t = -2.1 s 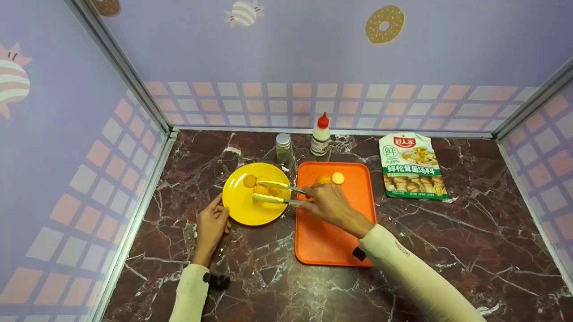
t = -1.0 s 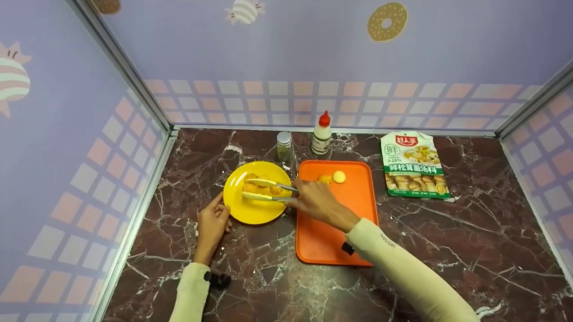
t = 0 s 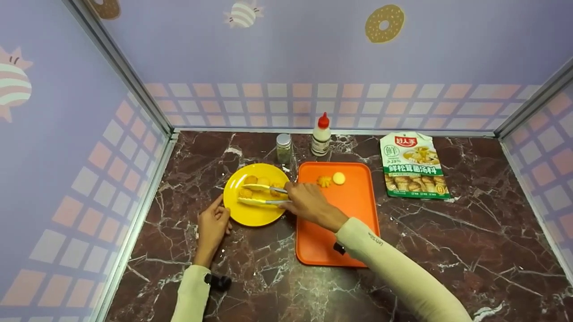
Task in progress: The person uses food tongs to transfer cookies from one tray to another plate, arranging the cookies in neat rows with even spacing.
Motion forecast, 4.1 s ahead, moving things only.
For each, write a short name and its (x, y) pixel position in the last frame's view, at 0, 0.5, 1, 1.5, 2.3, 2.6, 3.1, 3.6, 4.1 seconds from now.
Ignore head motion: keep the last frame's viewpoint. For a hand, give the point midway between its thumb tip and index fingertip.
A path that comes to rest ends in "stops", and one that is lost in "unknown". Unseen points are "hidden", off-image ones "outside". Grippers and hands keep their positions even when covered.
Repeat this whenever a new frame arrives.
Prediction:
metal tongs with yellow tips: (272, 195) (273, 193) (285, 191) (291, 189) (302, 188) (309, 187) (317, 186) (327, 187) (337, 188)
right hand: (281, 196) (283, 195) (297, 194) (304, 192) (314, 190) (320, 191) (329, 191) (336, 191) (345, 193)

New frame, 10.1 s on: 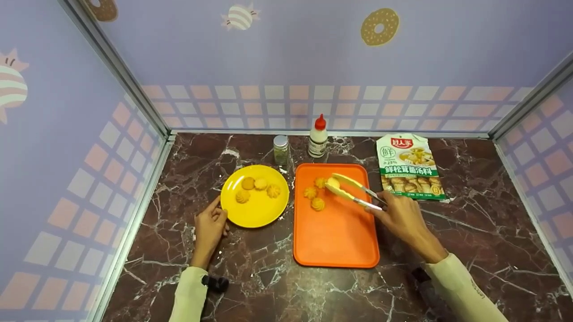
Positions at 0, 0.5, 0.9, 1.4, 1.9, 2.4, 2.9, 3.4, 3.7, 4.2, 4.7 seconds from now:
metal tongs with yellow tips: (358, 193) (354, 196) (348, 199) (341, 202) (334, 202) (324, 200) (314, 200) (308, 200) (304, 200) (296, 201) (289, 202)
pale round cookie: (333, 183) (328, 187) (322, 191) (315, 193) (308, 194) (298, 193) (288, 194) (282, 194) (278, 194) (270, 197) (264, 200)
right hand: (369, 200) (364, 203) (360, 207) (353, 207) (346, 208) (336, 207) (325, 205) (319, 205) (315, 206) (308, 206) (300, 206)

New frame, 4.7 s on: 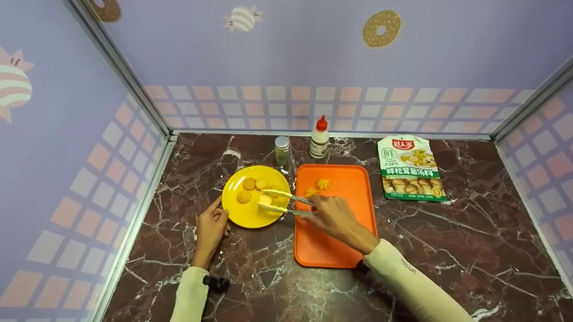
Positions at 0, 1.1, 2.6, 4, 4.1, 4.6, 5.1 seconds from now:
metal tongs with yellow tips: (290, 203) (286, 203) (282, 200) (282, 202) (283, 202) (295, 203) (304, 203)
right hand: (302, 206) (296, 206) (290, 201) (295, 205) (296, 205) (306, 206) (315, 208)

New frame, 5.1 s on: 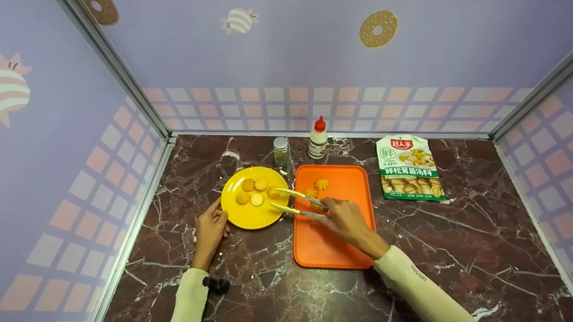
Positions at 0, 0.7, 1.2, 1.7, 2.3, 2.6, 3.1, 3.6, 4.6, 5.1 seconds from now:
metal tongs with yellow tips: (303, 204) (318, 202) (326, 207) (334, 212) (341, 213) stops
right hand: (314, 209) (330, 209) (339, 214) (345, 218) (353, 219) (353, 220) (354, 221) stops

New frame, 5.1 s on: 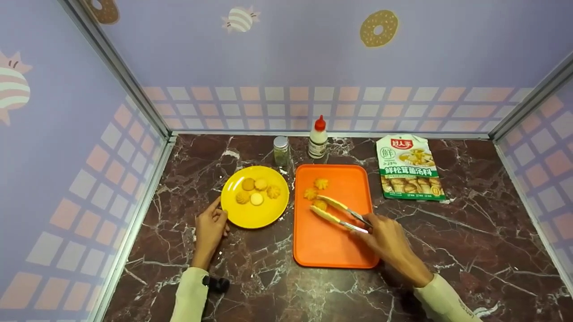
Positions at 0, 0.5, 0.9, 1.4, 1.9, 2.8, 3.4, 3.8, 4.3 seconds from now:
metal tongs with yellow tips: (343, 216) (342, 215) (339, 213) (334, 210) (328, 208) (315, 207) (306, 208) (302, 208) (298, 208)
golden ridged cookie: (320, 205) (317, 205) (313, 204) (309, 201) (303, 199) (290, 200) (281, 201) (278, 201) (274, 202)
right hand: (355, 224) (353, 223) (350, 222) (345, 218) (339, 215) (326, 214) (317, 214) (313, 214) (309, 214)

